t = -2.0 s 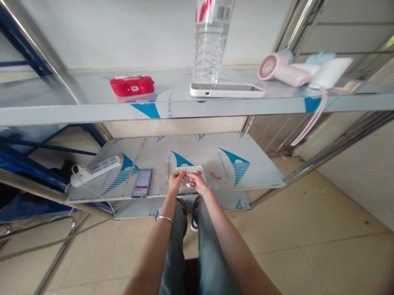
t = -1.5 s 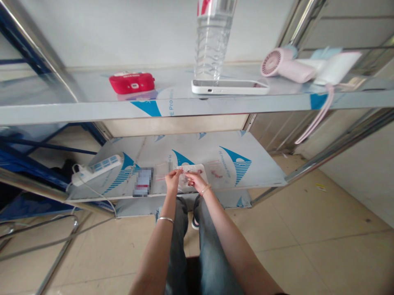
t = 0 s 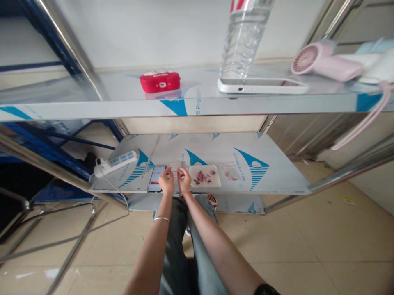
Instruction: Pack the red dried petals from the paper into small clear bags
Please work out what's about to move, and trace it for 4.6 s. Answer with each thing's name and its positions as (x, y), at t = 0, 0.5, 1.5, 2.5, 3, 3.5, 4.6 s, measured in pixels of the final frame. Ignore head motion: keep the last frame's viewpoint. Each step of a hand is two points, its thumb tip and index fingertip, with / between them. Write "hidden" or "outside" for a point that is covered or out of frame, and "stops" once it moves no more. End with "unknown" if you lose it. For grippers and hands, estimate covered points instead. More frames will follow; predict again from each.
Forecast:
small clear zip bag: (230, 173) (230, 173) (230, 173) (232, 171) (211, 177) (208, 180) (208, 196)
left hand: (170, 172)/(171, 168) (171, 178)/(171, 175) (174, 178)/(174, 176) (202, 174)/(204, 171) (207, 169)/(207, 173) (210, 181)/(206, 182) (208, 193)/(208, 190)
right hand: (179, 172)/(178, 169) (176, 178)/(176, 173) (206, 171)/(206, 166) (231, 174)/(231, 175) (215, 173)/(212, 174) (209, 180)/(215, 186) (205, 189)/(203, 192)

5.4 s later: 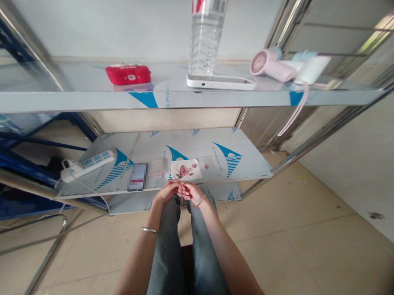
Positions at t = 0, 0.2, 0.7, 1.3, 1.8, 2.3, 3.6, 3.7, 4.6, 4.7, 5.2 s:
small clear zip bag: (182, 188) (181, 188) (192, 189) (193, 183) (187, 178) (188, 178) (188, 165) (188, 166) (205, 164) stops
handful of red dried petals: hidden hidden hidden hidden hidden hidden (182, 168) (183, 168) (179, 177) (178, 177) (183, 178)
left hand: (182, 185)/(181, 189) (183, 185)/(182, 190) (195, 183)/(194, 190) (194, 175)/(191, 180) (185, 176)/(189, 175) (185, 175)/(187, 172) (174, 163)/(182, 162) (174, 164)/(182, 162) (175, 173)/(179, 168) (175, 175)/(179, 170) (182, 177)/(184, 171)
right hand: (180, 183)/(183, 190) (183, 183)/(185, 190) (193, 182)/(194, 192) (198, 181)/(200, 187) (188, 178)/(188, 182) unknown

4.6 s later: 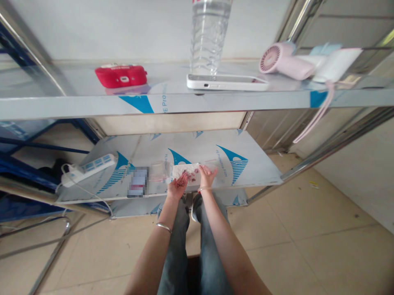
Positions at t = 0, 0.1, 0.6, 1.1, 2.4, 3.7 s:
small clear zip bag: (208, 169) (210, 169) (210, 170) (210, 171) (192, 178) (189, 181)
left hand: (177, 179)/(181, 173) (177, 180)/(181, 175) (184, 182)/(186, 176) (183, 180)/(186, 174) (192, 175)/(190, 173) (188, 175)/(189, 176)
right hand: (201, 166)/(214, 165) (204, 167)/(217, 168) (203, 168)/(214, 168) (204, 169)/(212, 169) (190, 175)/(195, 171) (190, 180)/(191, 182)

